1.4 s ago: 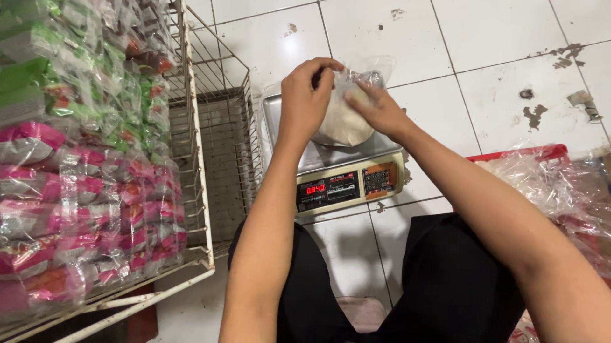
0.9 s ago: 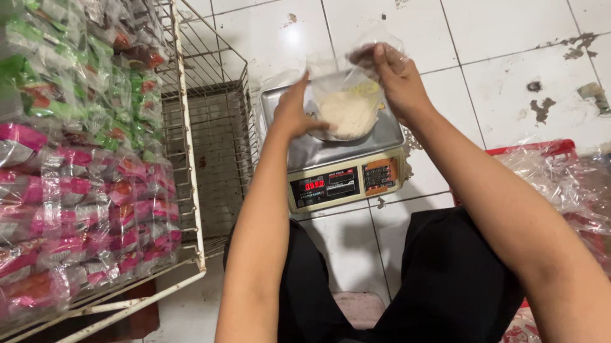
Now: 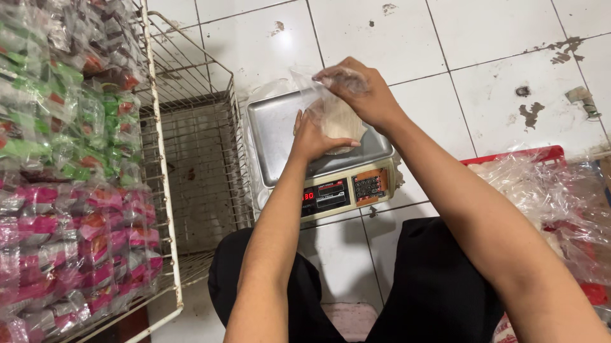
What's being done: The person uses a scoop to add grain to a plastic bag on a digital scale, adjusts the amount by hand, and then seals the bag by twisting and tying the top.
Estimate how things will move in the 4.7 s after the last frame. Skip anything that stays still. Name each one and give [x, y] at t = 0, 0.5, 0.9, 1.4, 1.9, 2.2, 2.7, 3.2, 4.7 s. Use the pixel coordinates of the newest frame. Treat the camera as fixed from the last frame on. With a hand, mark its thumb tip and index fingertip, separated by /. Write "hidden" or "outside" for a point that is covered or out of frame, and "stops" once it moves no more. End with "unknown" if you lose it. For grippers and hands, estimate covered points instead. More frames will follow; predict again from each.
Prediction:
clear plastic bag of grain: [340, 118] [344, 122] [343, 123] [347, 123] [345, 129] [348, 129] [356, 134] [335, 159] [328, 163]
left hand: [357, 147]/[330, 105] [364, 142]/[337, 103] [367, 140]/[336, 106] [366, 129]/[338, 102] [358, 120]/[342, 94] [354, 115]/[344, 100] [344, 126]/[341, 106] [329, 143]/[333, 132] [334, 154]/[329, 146]
right hand: [324, 84]/[318, 80] [365, 90]/[374, 12] [330, 98]/[322, 86] [321, 82]/[320, 70] [333, 66]/[317, 87] [340, 62]/[321, 84] [357, 66]/[337, 92] [348, 101]/[338, 110] [370, 124]/[372, 134]

